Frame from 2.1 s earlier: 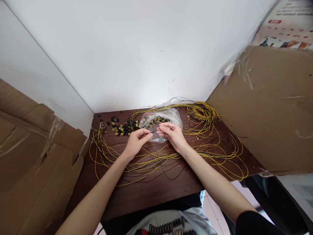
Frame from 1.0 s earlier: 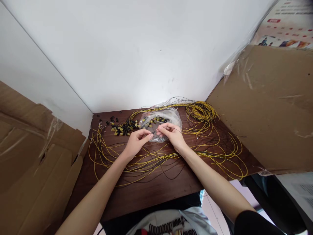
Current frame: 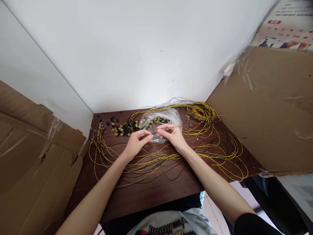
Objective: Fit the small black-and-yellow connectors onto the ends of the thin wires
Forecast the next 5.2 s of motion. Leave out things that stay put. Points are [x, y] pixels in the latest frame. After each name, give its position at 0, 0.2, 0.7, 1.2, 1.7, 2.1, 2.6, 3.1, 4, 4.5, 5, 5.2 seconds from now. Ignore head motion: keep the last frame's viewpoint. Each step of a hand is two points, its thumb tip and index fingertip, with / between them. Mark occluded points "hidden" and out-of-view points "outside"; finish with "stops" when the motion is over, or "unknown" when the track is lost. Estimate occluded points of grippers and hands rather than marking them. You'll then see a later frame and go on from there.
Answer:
left hand: [154, 137]/[153, 137] [154, 136]/[153, 138] [154, 137]/[154, 138] [154, 137]/[153, 138] [151, 134]/[152, 133] [148, 132]/[148, 132] [144, 130]/[142, 127] [152, 135]/[153, 134] [154, 137]/[153, 135] stops

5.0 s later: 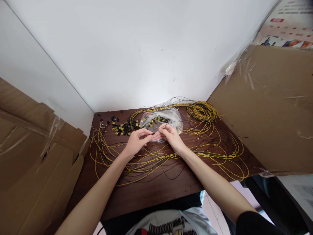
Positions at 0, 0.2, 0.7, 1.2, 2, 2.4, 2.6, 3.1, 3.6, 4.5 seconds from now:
right hand: [158, 129]/[159, 129] [156, 132]/[157, 132] [155, 132]/[157, 132] [155, 133]/[156, 132] [155, 130]/[156, 130] [156, 129]/[156, 129] [155, 130]/[156, 128] [153, 133]/[153, 131] stops

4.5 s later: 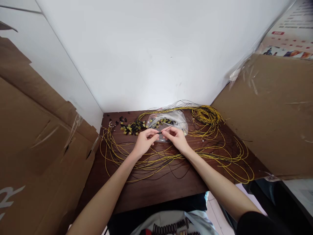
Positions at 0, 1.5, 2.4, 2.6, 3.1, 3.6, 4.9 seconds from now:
right hand: [163, 132]/[162, 133] [167, 126]/[165, 130] [164, 132]/[164, 131] [164, 132]/[164, 131] [166, 130]/[163, 130] [167, 129]/[165, 127] [163, 133]/[162, 132]

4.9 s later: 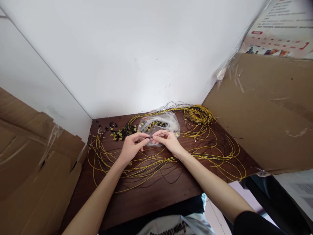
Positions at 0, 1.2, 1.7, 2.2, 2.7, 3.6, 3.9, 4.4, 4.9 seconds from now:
thin black wire: [165, 133] [175, 123] [177, 123] [167, 132] [167, 132] [167, 131] [170, 130] [168, 130] [167, 131]
small black connector: [150, 137] [166, 123] [169, 122] [151, 134] [151, 135] [149, 135] [147, 134] [149, 134] [151, 135]
left hand: [149, 140]/[149, 137] [127, 128]/[125, 125] [129, 129]/[128, 127] [146, 136]/[148, 133] [150, 139]/[150, 134] [149, 139]/[148, 136] [147, 138]/[146, 135] [148, 138]/[146, 136] [150, 140]/[149, 137]
right hand: [153, 138]/[153, 137] [170, 123]/[171, 123] [173, 122]/[174, 122] [157, 135]/[156, 133] [155, 135]/[155, 134] [156, 134]/[156, 134] [159, 131]/[159, 130] [158, 132]/[157, 131] [155, 135]/[154, 134]

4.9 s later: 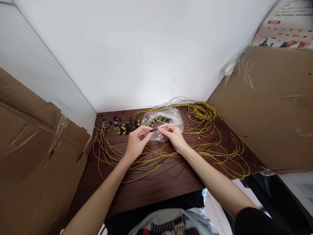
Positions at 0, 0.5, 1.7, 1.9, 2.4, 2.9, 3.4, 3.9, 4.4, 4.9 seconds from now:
thin black wire: [171, 126] [172, 125] [173, 124] [170, 129] [170, 131] [171, 133] [173, 132] [171, 130] [173, 126] [175, 123]
left hand: [153, 134]/[152, 131] [146, 129]/[151, 128] [154, 135]/[156, 132] [155, 136]/[157, 133] [155, 136]/[157, 134] [155, 136]/[156, 134] [155, 136]/[156, 133] [155, 137]/[157, 133] [154, 135]/[156, 132] [152, 133]/[155, 131]
right hand: [159, 129]/[158, 129] [161, 128]/[159, 128] [163, 126]/[161, 125] [158, 130]/[158, 130] [157, 131]/[158, 132] [158, 131]/[159, 132] [158, 131]/[160, 134] [160, 130]/[158, 128] [163, 126]/[161, 126] [170, 119]/[164, 124]

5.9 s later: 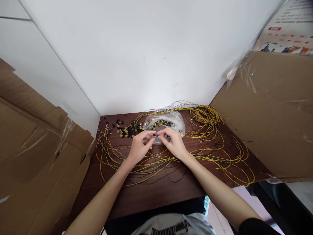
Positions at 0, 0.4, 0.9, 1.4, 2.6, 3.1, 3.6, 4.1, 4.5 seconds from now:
left hand: [155, 139]/[157, 133] [153, 138]/[150, 125] [151, 137]/[144, 122] [153, 137]/[146, 123] [153, 136]/[154, 133] [155, 140]/[156, 134] stops

